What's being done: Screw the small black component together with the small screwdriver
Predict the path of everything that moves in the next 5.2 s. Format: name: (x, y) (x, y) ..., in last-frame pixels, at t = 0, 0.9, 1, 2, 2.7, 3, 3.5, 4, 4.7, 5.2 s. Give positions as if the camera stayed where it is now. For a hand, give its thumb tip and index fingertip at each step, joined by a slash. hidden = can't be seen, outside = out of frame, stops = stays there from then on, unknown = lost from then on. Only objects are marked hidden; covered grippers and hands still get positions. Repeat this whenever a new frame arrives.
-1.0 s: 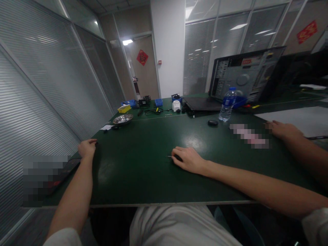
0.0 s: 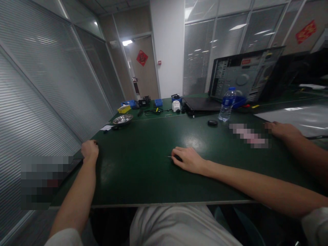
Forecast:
small black component: (97, 143) (97, 143) (97, 143) (160, 149) (168, 154) (168, 155) (169, 155) (170, 157) (170, 157) (169, 153)
left hand: (96, 144)/(97, 142) (95, 144)/(96, 144) (95, 144)/(95, 144) (157, 149)/(158, 148) (167, 155)/(168, 151) (167, 155)/(168, 153) (167, 156)/(170, 153) (170, 159)/(173, 156) (169, 157)/(171, 156) (168, 153)/(171, 154)

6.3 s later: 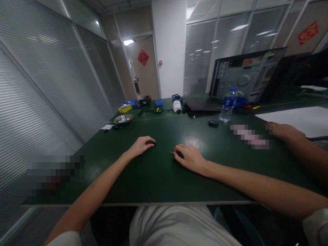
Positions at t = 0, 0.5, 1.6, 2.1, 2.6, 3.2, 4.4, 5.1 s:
small black component: (155, 144) (103, 141) (101, 141) (100, 141) (125, 141) (168, 155) stops
left hand: (153, 145)/(156, 143) (103, 140)/(104, 139) (99, 141)/(100, 141) (99, 142)/(99, 142) (124, 140)/(124, 140) (169, 158)/(169, 153) (170, 156)/(172, 156) (168, 154)/(171, 155)

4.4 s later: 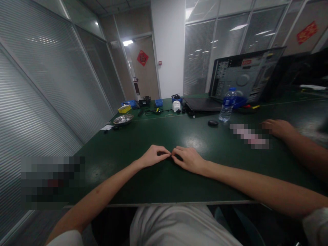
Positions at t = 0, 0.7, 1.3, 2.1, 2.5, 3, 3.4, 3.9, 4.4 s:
small black component: (170, 156) (169, 155) (169, 155) (100, 142) (102, 141) (102, 141) (104, 141) (143, 141) (168, 156)
left hand: (170, 157)/(172, 156) (168, 154)/(171, 155) (169, 157)/(171, 155) (101, 140)/(100, 140) (102, 141)/(101, 140) (103, 140)/(102, 142) (104, 140)/(103, 140) (143, 142)/(143, 139) (168, 159)/(171, 151)

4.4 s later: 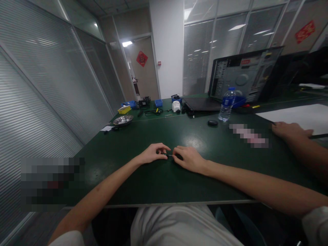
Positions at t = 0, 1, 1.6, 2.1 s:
left hand: (168, 159)/(170, 151) (169, 158)/(170, 157) (169, 155)/(170, 155) (168, 150)/(171, 150)

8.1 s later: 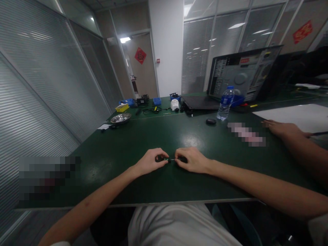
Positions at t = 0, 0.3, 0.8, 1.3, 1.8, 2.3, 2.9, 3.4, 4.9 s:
small black component: (169, 161) (169, 160) (169, 161) (164, 153) (170, 159) (157, 149) (100, 140) stops
left hand: (168, 163)/(170, 159) (168, 162)/(170, 160) (170, 163)/(171, 161) (164, 153)/(165, 151) (168, 160)/(170, 157) (155, 150)/(157, 147) (100, 141)/(100, 140) (99, 141)/(100, 139) (98, 143)/(98, 141)

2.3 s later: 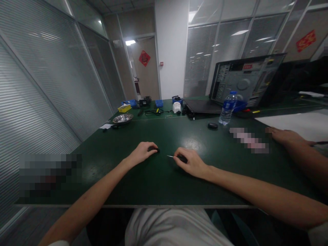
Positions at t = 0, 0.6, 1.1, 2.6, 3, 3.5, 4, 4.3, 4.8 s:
small black component: (158, 150) (101, 139) (101, 140) (100, 139) (100, 139) (145, 142) (169, 159) stops
left hand: (156, 151)/(158, 149) (102, 140)/(101, 139) (101, 140)/(102, 138) (99, 142)/(100, 140) (99, 141)/(100, 140) (143, 143)/(146, 140) (168, 160)/(171, 153) (168, 160)/(170, 158) (170, 162)/(172, 160)

